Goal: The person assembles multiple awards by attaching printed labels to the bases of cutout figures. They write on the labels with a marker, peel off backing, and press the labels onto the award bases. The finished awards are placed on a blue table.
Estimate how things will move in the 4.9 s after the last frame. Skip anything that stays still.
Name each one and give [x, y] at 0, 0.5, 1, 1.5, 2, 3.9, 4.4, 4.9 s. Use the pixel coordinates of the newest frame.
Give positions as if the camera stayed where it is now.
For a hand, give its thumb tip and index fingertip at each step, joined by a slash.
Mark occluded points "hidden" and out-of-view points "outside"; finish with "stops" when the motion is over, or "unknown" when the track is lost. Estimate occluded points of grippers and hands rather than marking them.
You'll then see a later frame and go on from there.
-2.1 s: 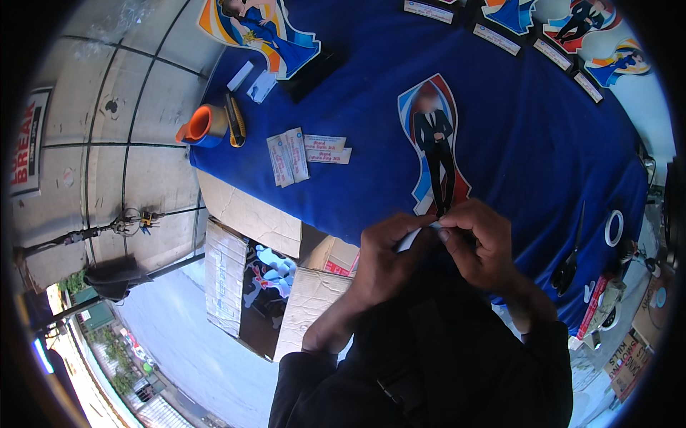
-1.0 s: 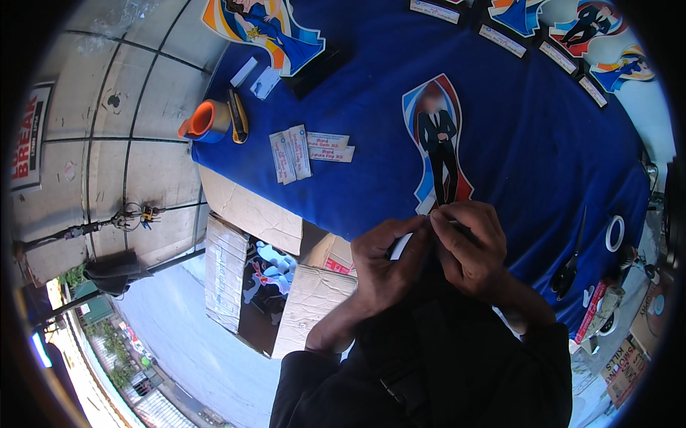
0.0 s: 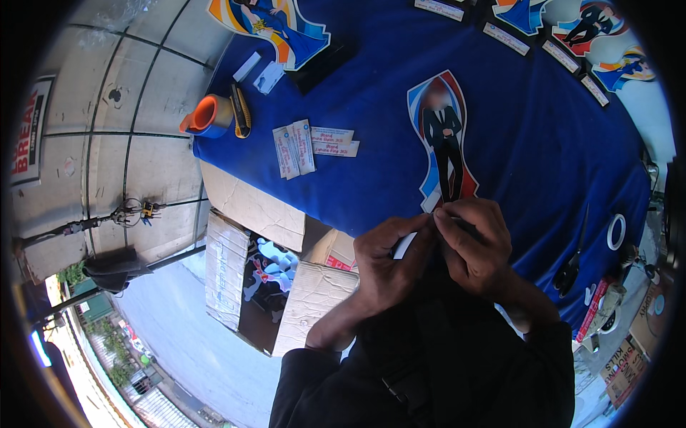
white-backed label strip: [406, 244] [406, 241] [409, 227] [407, 231] [407, 238] [416, 242] [421, 235] [398, 238]
left hand: [427, 233]/[429, 218] [426, 230]/[426, 217] [425, 229]/[429, 216] [423, 229]/[429, 213] [421, 236]/[426, 222] [421, 237]/[425, 233] [413, 233]/[419, 230] [413, 230]/[416, 227]
right hand: [447, 230]/[437, 211] [448, 228]/[436, 209] [447, 233]/[438, 216] [444, 230]/[433, 208] [447, 233]/[432, 219] [440, 246]/[437, 235] [431, 240]/[433, 226] [430, 229]/[424, 213]

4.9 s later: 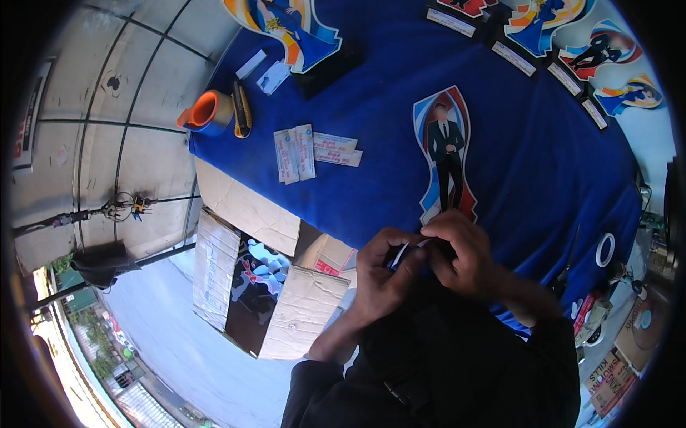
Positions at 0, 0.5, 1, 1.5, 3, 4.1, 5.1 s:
white-backed label strip: [403, 254] [288, 156] [289, 149] [287, 163] stops
printed Queen label: [336, 142] [328, 142] [363, 140] [366, 135] [439, 180] [462, 193] [486, 203]
printed King label: [339, 156] [330, 155] [367, 151] [369, 147] hidden hidden hidden
left hand: [412, 243]/[415, 240] [294, 153]/[290, 149] [303, 138]/[272, 125] [327, 149]/[325, 138] [458, 155]/[465, 147] [475, 154]/[482, 150] [434, 151]/[438, 152]
right hand: [428, 243]/[425, 228] [348, 152]/[352, 137] [384, 139]/[381, 128] [388, 135]/[383, 124] [469, 160]/[477, 140] [478, 176]/[489, 143] [488, 215]/[493, 215]

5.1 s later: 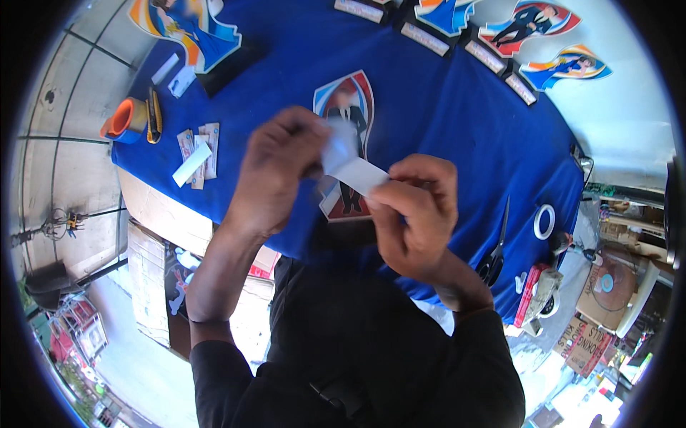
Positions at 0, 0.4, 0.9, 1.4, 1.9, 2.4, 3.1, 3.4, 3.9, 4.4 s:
blue-gowned woman cutout award: [195, 30] [195, 30] [195, 30] [195, 30] [195, 30] [195, 30] [209, 21] outside [498, 135] [487, 136]
printed Queen label: [362, 175] [372, 234] [362, 238] [359, 238] [384, 218] [428, 128] [429, 159] [453, 160] [479, 209] [473, 179]
white label backing paper: [337, 144] [274, 227] [300, 256] [300, 259] [272, 242] [246, 172] [231, 171] stops
left hand: [311, 131]/[318, 132] [278, 226]/[278, 223] [326, 247]/[320, 249] [324, 250]/[320, 251] [295, 228]/[289, 220] [262, 174]/[251, 143] [204, 47]/[202, 50] [324, 53]/[324, 33] [462, 149]/[460, 136] [464, 170]/[457, 163]
right hand: [381, 192]/[382, 190] [409, 228]/[411, 223] [398, 231]/[400, 227] [393, 232]/[396, 226] [421, 221]/[429, 200] [420, 219]/[487, 156] [446, 206]/[491, 167] [469, 194]/[493, 171] [479, 206]/[493, 198] [485, 191]/[489, 175]

